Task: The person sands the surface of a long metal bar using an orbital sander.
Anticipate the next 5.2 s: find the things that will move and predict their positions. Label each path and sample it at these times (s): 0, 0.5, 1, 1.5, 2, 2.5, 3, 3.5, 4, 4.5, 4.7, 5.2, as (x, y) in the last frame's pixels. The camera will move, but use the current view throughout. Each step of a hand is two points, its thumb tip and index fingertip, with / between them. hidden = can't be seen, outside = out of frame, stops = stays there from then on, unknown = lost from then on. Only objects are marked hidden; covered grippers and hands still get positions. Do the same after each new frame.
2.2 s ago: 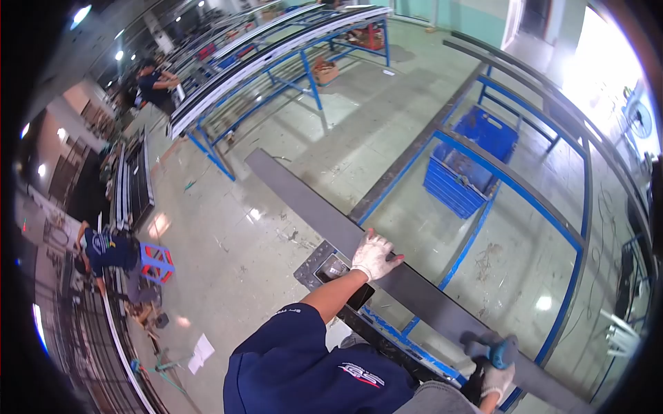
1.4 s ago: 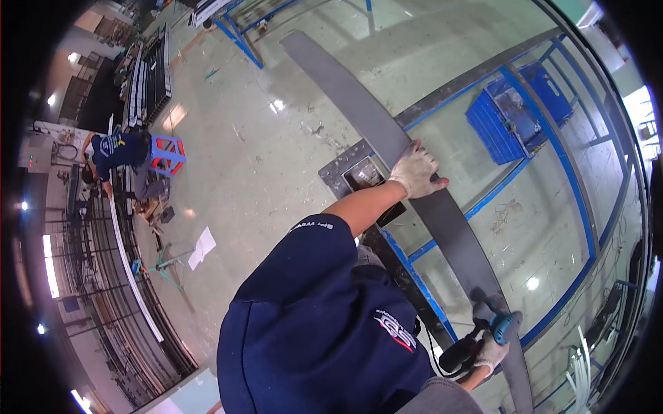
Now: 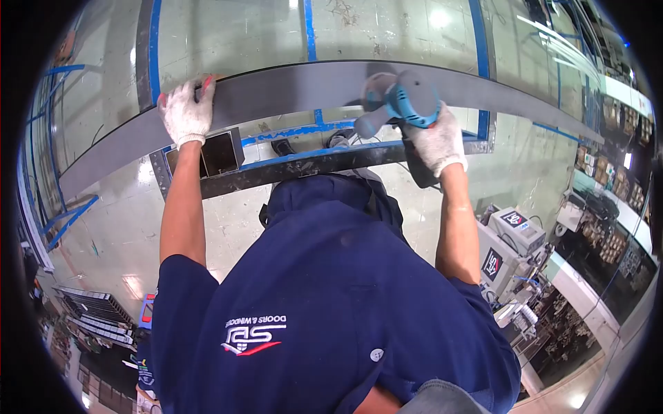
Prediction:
teal and grey orbital sander: (406, 103) (446, 112) (430, 109) (498, 114) (392, 103) (434, 107) (482, 95) (481, 93) (468, 86) (456, 85) (460, 85) (447, 83)
right hand: (405, 120)/(421, 105) (444, 125)/(452, 127) (429, 121)/(441, 111) (495, 123)/(498, 128) (399, 120)/(414, 114) (433, 117)/(447, 113) (475, 107)/(483, 108) (478, 107)/(483, 108) (464, 100)/(474, 98) (448, 102)/(459, 98) (452, 100)/(462, 98) (437, 100)/(449, 96)

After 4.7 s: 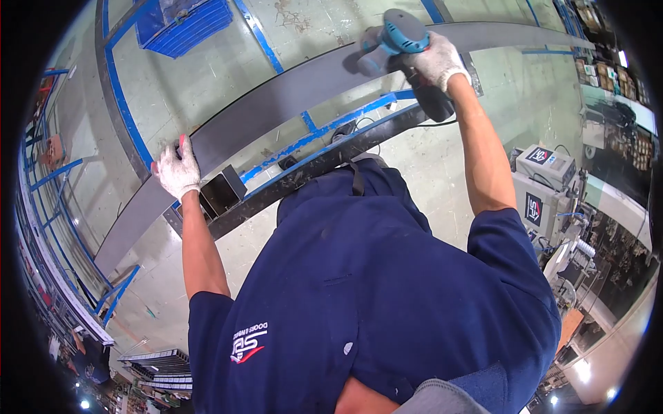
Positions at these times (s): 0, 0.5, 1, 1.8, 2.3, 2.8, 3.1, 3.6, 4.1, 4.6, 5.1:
teal and grey orbital sander: (400, 40) (386, 45) (431, 38) (374, 50) (305, 75) (374, 51) (360, 58) (330, 62) (263, 100) (270, 91) (237, 123)
right hand: (397, 59)/(410, 52) (382, 66)/(397, 56) (431, 49)/(435, 41) (381, 63)/(389, 56) (316, 90)/(330, 71) (375, 70)/(387, 63) (355, 82)/(373, 68) (329, 87)/(347, 69) (270, 120)/(287, 92) (275, 110)/(288, 89) (249, 132)/(266, 109)

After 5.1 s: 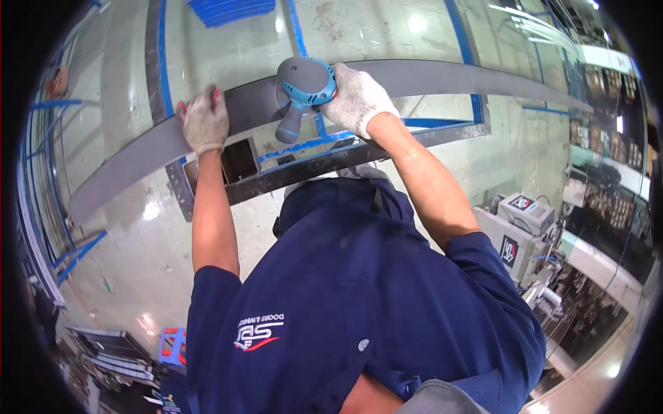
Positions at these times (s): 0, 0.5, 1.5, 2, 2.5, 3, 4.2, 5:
teal and grey orbital sander: (305, 86) (468, 75) (489, 93) (511, 86) (515, 82) (509, 88) (509, 84) (540, 89)
left hand: (219, 91)/(212, 86) (222, 93)/(208, 87) (409, 66)/(402, 48) (411, 73)/(402, 54) (415, 74)/(402, 55) (415, 74)/(402, 55) (418, 72)/(404, 54) (452, 106)/(442, 93)
right hand: (317, 97)/(334, 84) (466, 85)/(468, 81) (492, 102)/(497, 97) (512, 92)/(514, 96) (513, 88)/(516, 92) (510, 96)/(512, 98) (512, 85)/(513, 90) (541, 95)/(539, 95)

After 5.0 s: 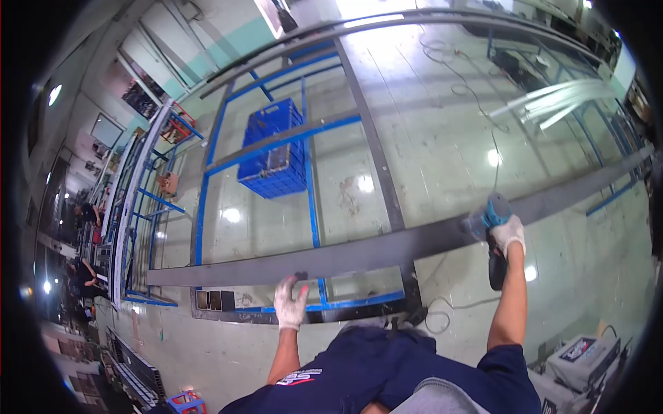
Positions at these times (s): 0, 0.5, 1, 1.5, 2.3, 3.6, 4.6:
teal and grey orbital sander: (492, 217) (434, 237) (465, 226) (475, 224) (429, 237) (442, 229) (450, 229)
left hand: (306, 289)/(294, 278) (341, 242)/(333, 234) (344, 241)/(337, 239) stops
right hand: (492, 226)/(496, 227) (437, 245)/(450, 243) (463, 237)/(469, 240) (468, 235)/(480, 238) (421, 246)/(443, 245) (438, 239)/(449, 239) (445, 240)/(459, 236)

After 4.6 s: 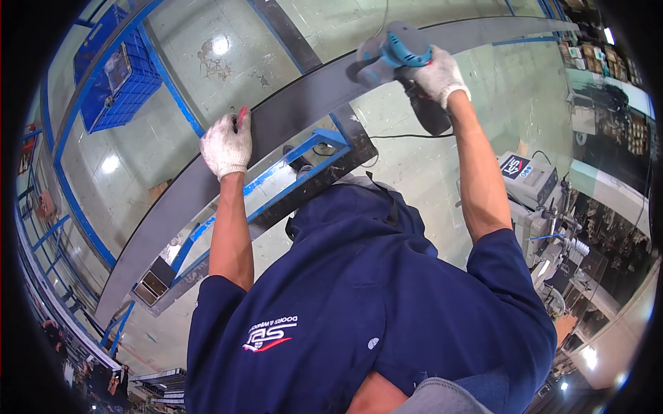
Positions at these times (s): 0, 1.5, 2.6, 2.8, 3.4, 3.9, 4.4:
teal and grey orbital sander: (400, 55) (319, 92) (361, 69) (367, 68) (307, 96) (347, 78) (449, 49)
left hand: (247, 111)/(235, 122) (241, 114)/(233, 122) (240, 113)/(233, 119) (240, 112)/(233, 116) (225, 118)/(219, 115) (226, 118)/(224, 116) (240, 107)/(224, 106)
right hand: (399, 69)/(412, 63) (335, 106)/(348, 87) (357, 85)/(371, 81) (361, 84)/(375, 78) (314, 112)/(333, 89) (349, 92)/(370, 78) (450, 61)/(457, 59)

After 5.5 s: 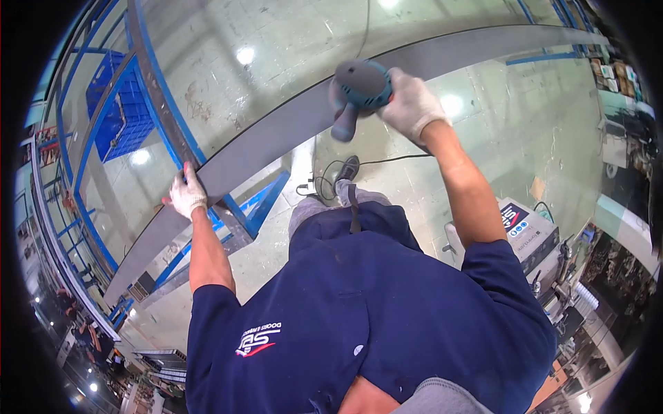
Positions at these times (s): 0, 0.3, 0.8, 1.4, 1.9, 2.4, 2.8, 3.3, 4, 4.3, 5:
teal and grey orbital sander: (360, 89) (428, 66) (411, 72) (472, 46) (485, 28) (506, 43) (541, 43) (558, 39) (549, 38) (561, 36) (547, 39)
left hand: (190, 163)/(183, 171) (189, 163)/(182, 172) (189, 162)/(184, 171) (189, 166)/(184, 174) (194, 119)/(185, 125) (374, 34)/(365, 27) (425, 51)/(408, 41) (459, 33)/(443, 28) (455, 31)/(440, 34) stops
right hand: (382, 102)/(390, 88) (432, 80)/(443, 73) (417, 88)/(425, 82) (473, 55)/(483, 57) (485, 35)/(491, 42) (513, 54)/(516, 59) (547, 56)/(545, 55) (558, 45)/(559, 49) (553, 42)/(553, 41) (561, 42)/(563, 46) (553, 46)/(554, 44)

